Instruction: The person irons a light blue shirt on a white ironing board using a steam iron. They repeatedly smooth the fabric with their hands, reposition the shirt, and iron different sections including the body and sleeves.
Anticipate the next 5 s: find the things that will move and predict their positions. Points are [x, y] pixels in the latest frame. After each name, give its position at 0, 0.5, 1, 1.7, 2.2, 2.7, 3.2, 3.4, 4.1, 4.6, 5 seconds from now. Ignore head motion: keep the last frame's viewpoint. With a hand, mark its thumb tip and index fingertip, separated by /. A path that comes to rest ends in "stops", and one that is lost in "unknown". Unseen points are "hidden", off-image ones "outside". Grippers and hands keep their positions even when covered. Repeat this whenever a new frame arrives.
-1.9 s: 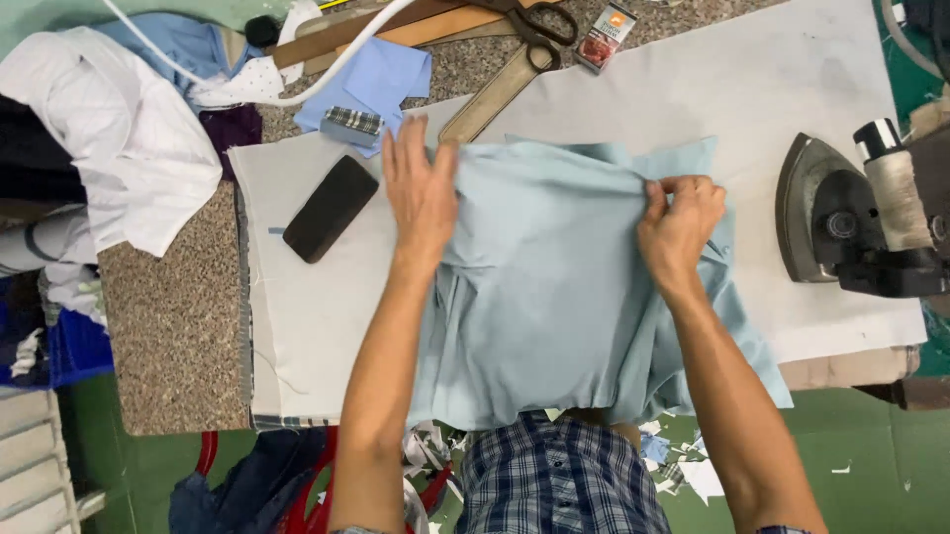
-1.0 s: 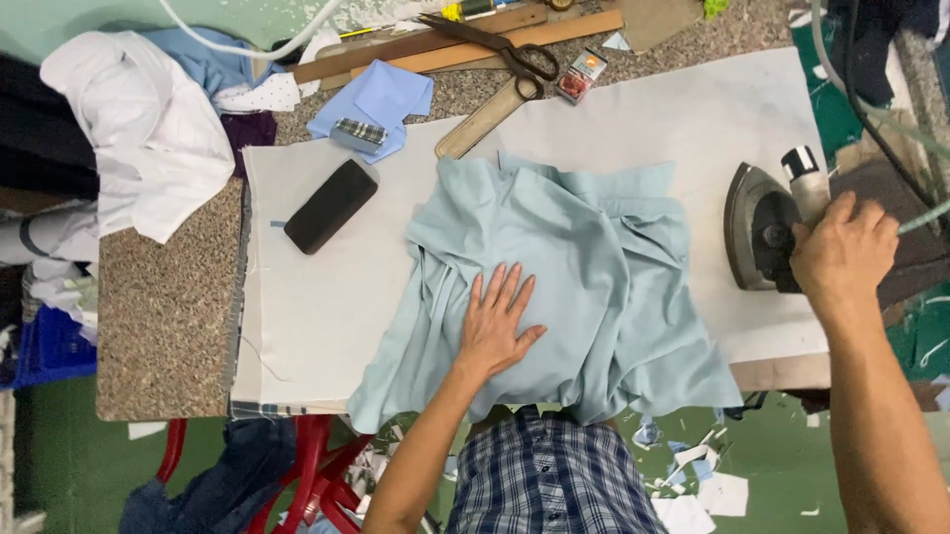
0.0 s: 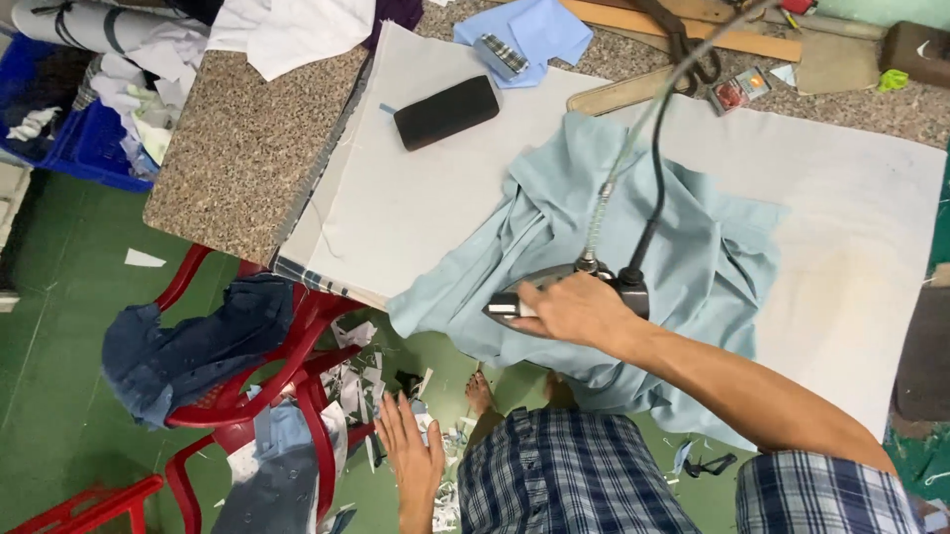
light blue shirt: [609, 267] [609, 267] [609, 267] [609, 267] [609, 267] [605, 285] [529, 254] [536, 267] [592, 244] [561, 263] [573, 274]
steam iron: [567, 301] [615, 307] [764, 401] [848, 299] [853, 312] stops
left hand: [435, 421]/[403, 392] [467, 411]/[432, 380] [628, 330]/[599, 277] [457, 161]/[433, 118] [554, 138]/[568, 102] [439, 111]/[444, 109] [512, 152]/[523, 133] [560, 191]/[553, 168] [558, 203]/[558, 185] [482, 304]/[472, 299] [489, 331]/[486, 292]
right hand: [518, 325]/[541, 299] [581, 300]/[612, 287] [786, 358]/[811, 374] [856, 272]/[907, 267] [556, 382]/[609, 381] [504, 398]/[499, 408] [629, 347]/[660, 341] [642, 313]/[673, 305] [710, 342]/[749, 323] [633, 370]/[627, 367] [626, 384]/[657, 359]

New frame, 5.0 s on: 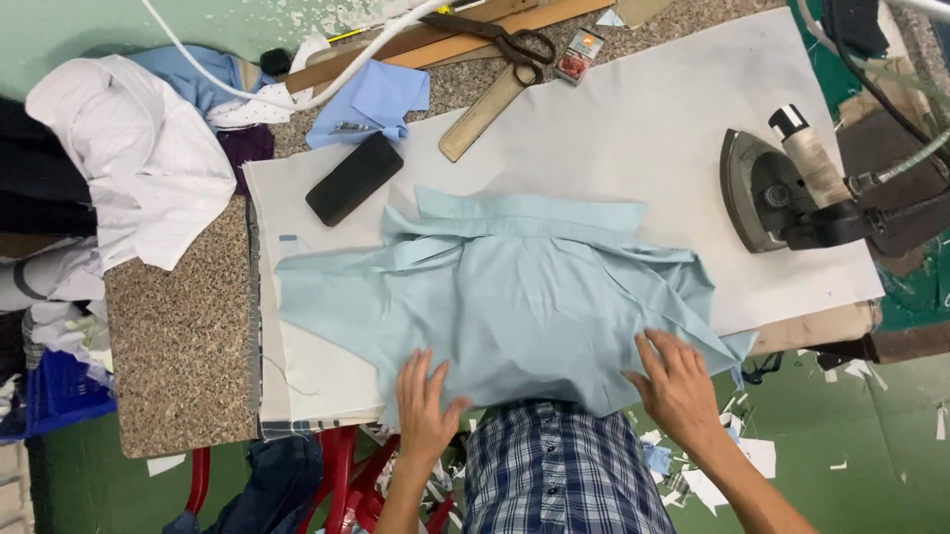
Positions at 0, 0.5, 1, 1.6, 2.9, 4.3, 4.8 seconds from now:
light blue shirt: [520, 304] [538, 296] [519, 303] [493, 313] stops
steam iron: [784, 190] [784, 190] [787, 188] [579, 284] [492, 299] [593, 291] [567, 276]
dark wooden pressing block: [355, 179] [355, 179] [355, 179] [355, 179] [355, 179] [358, 176] [290, 139]
left hand: [473, 401]/[452, 365] [563, 302]/[531, 255] [690, 370]/[681, 319] [520, 283]/[496, 239] [267, 490]/[261, 445] [383, 181]/[370, 146] [309, 140]/[273, 107]
right hand: [623, 375]/[636, 340] [729, 244]/[765, 208] [792, 163]/[814, 148] [553, 262]/[580, 249] [429, 313]/[455, 284] [578, 268]/[605, 268] [535, 256]/[565, 256]

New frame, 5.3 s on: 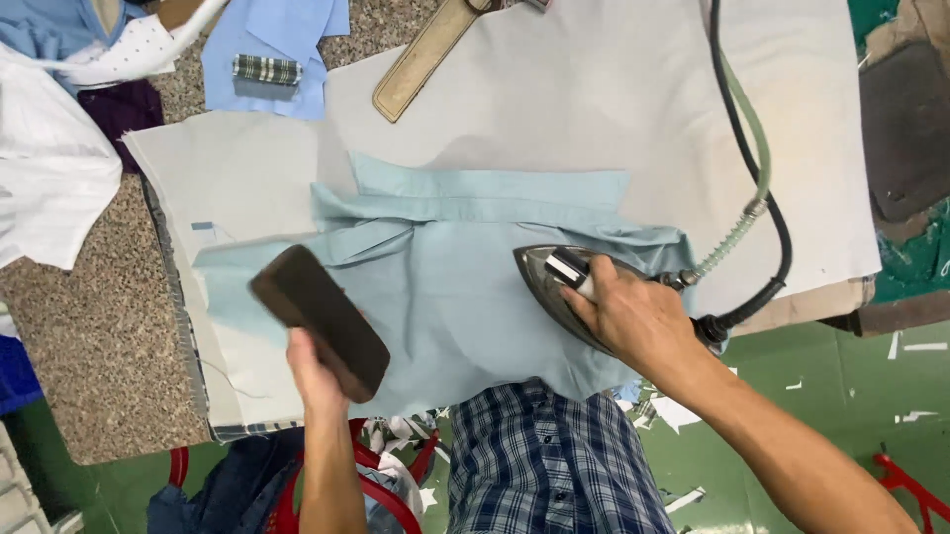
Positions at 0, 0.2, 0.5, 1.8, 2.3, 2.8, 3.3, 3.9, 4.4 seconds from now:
light blue shirt: [460, 289] [460, 289] [460, 289] [484, 266] [487, 261] [481, 253] [471, 271] [458, 287] [458, 287]
steam iron: [597, 300] [728, 319] [843, 276] [791, 170] stops
dark wooden pressing block: [321, 322] [485, 285] [619, 279] [675, 51] stops
left hand: [305, 326]/[324, 291] [519, 299]/[511, 259] [650, 302]/[672, 252] [500, 134]/[484, 132] [331, 217]/[309, 208] [319, 247]/[308, 244] [368, 325]/[356, 279] [563, 285]/[531, 220] [576, 309]/[558, 247]
right hand: [569, 293]/[606, 289] [720, 295]/[756, 282] [850, 255]/[896, 247] [715, 251]/[712, 252] [533, 393]/[568, 365] [544, 384]/[550, 390] [531, 387]/[548, 373] [773, 212]/[855, 160] [791, 120]/[809, 119]

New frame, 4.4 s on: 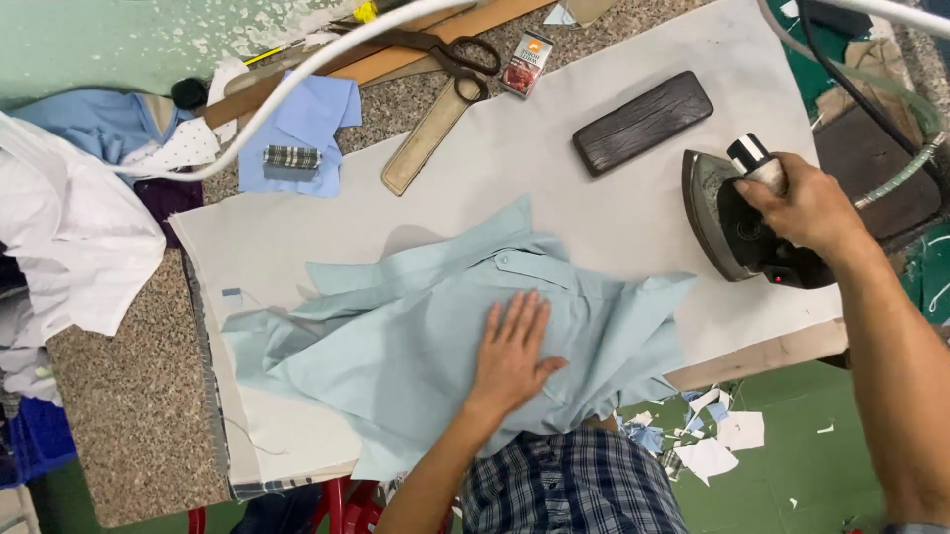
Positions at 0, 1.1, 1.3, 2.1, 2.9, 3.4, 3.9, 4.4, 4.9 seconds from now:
light blue shirt: [468, 341] [468, 341] [468, 341] [468, 341] [468, 341] [475, 332] [465, 321] [466, 321] [459, 306]
steam iron: [750, 218] [511, 332] [510, 329] [590, 374] [780, 197] [791, 204] stops
left hand: [566, 359]/[546, 302] [463, 346]/[429, 278] [458, 340]/[429, 276] [382, 317]/[351, 267] [460, 425]/[426, 396] [388, 351]/[370, 343] [314, 360]/[301, 365] [402, 271]/[375, 246] [373, 255]/[347, 229]
right hand: [739, 184]/[758, 182] [467, 310]/[500, 313] [466, 310]/[500, 315] [556, 335]/[593, 331] [786, 243]/[840, 173] [513, 264]/[539, 249] [514, 252]/[536, 209] [626, 306]/[635, 296] [618, 380]/[640, 366]

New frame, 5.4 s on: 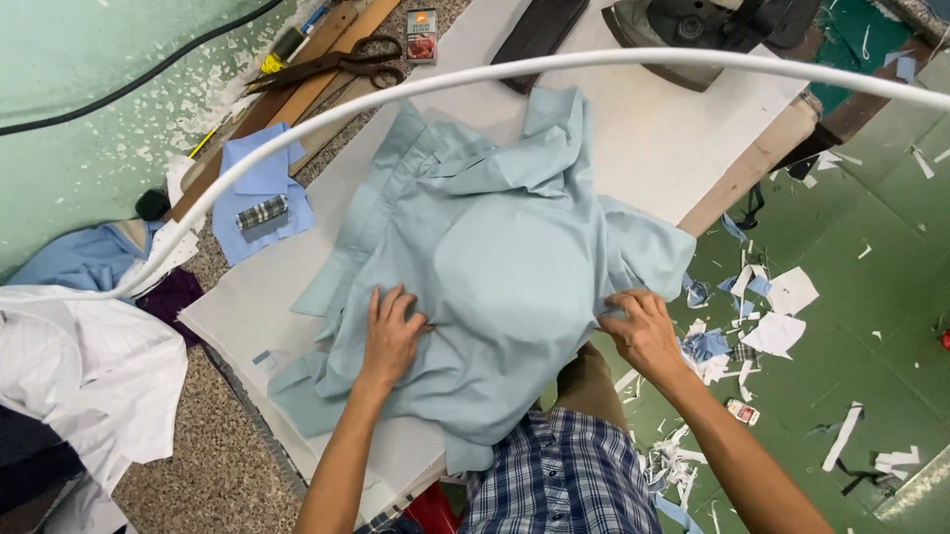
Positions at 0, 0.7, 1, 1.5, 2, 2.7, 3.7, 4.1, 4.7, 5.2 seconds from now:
light blue shirt: [482, 282] [488, 288] [482, 280] [481, 283] [504, 249] [507, 277] [508, 275] [501, 274] [492, 269] [492, 269]
steam iron: [695, 27] [695, 27] [695, 27] [695, 27] [695, 27] [695, 27] [695, 27] [688, 18] [698, 44] [707, 201]
left hand: [432, 326]/[418, 324] [517, 285]/[509, 248] [414, 205]/[382, 183] [419, 196]/[382, 186] [401, 169]/[389, 150] [413, 338]/[403, 333] [555, 262]/[540, 211] [641, 336]/[624, 284] [509, 277]/[465, 254] [521, 257]/[507, 205]
right hand: [601, 323]/[605, 326] [539, 261]/[534, 247] [545, 160]/[561, 114] [611, 231]/[625, 204] [638, 196]/[654, 158] [646, 334]/[647, 333] [612, 283]/[617, 261] outside [678, 3]/[700, 3] [693, 175]/[716, 137]

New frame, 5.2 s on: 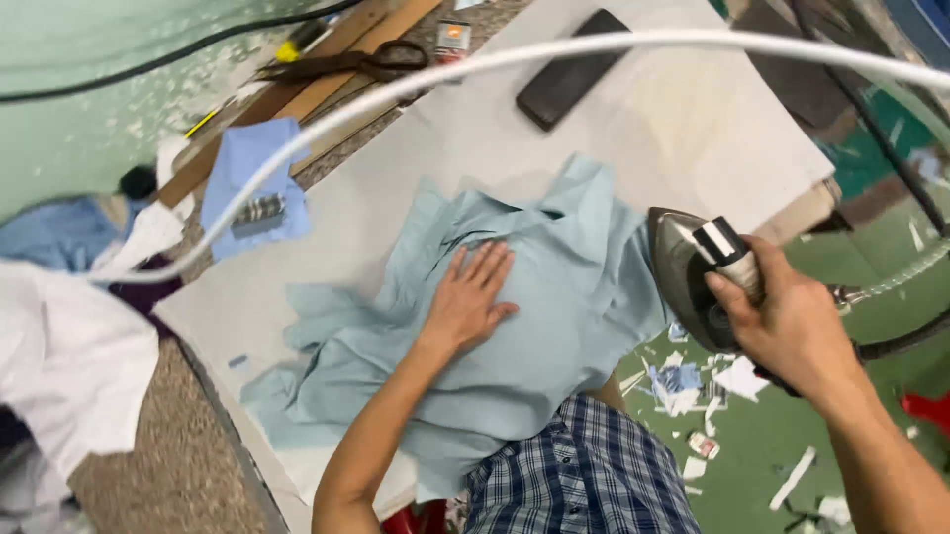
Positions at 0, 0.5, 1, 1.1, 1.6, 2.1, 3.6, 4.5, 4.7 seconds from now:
steam iron: [715, 285] [552, 329] [561, 326] [569, 339] [554, 324] [541, 317] [692, 87] [710, 125] [699, 127]
dark wooden pressing block: [573, 70] [573, 70] [573, 70] [573, 70] hidden hidden [538, 288] [628, 51] [628, 51]
left hand: [522, 311]/[516, 256] [505, 310]/[499, 233] [511, 308]/[491, 225] [511, 310]/[493, 225] [499, 307]/[485, 224] [491, 301]/[486, 223] [567, 307]/[540, 286] [585, 115]/[571, 103] [514, 91]/[485, 76]
right hand: [713, 280]/[742, 241] [524, 305]/[562, 309] [548, 296]/[579, 303] [557, 312]/[589, 322] [535, 298]/[572, 306] [518, 292]/[556, 301] [661, 41]/[701, 27] [707, 82]/[734, 58] [727, 153]/[746, 87]

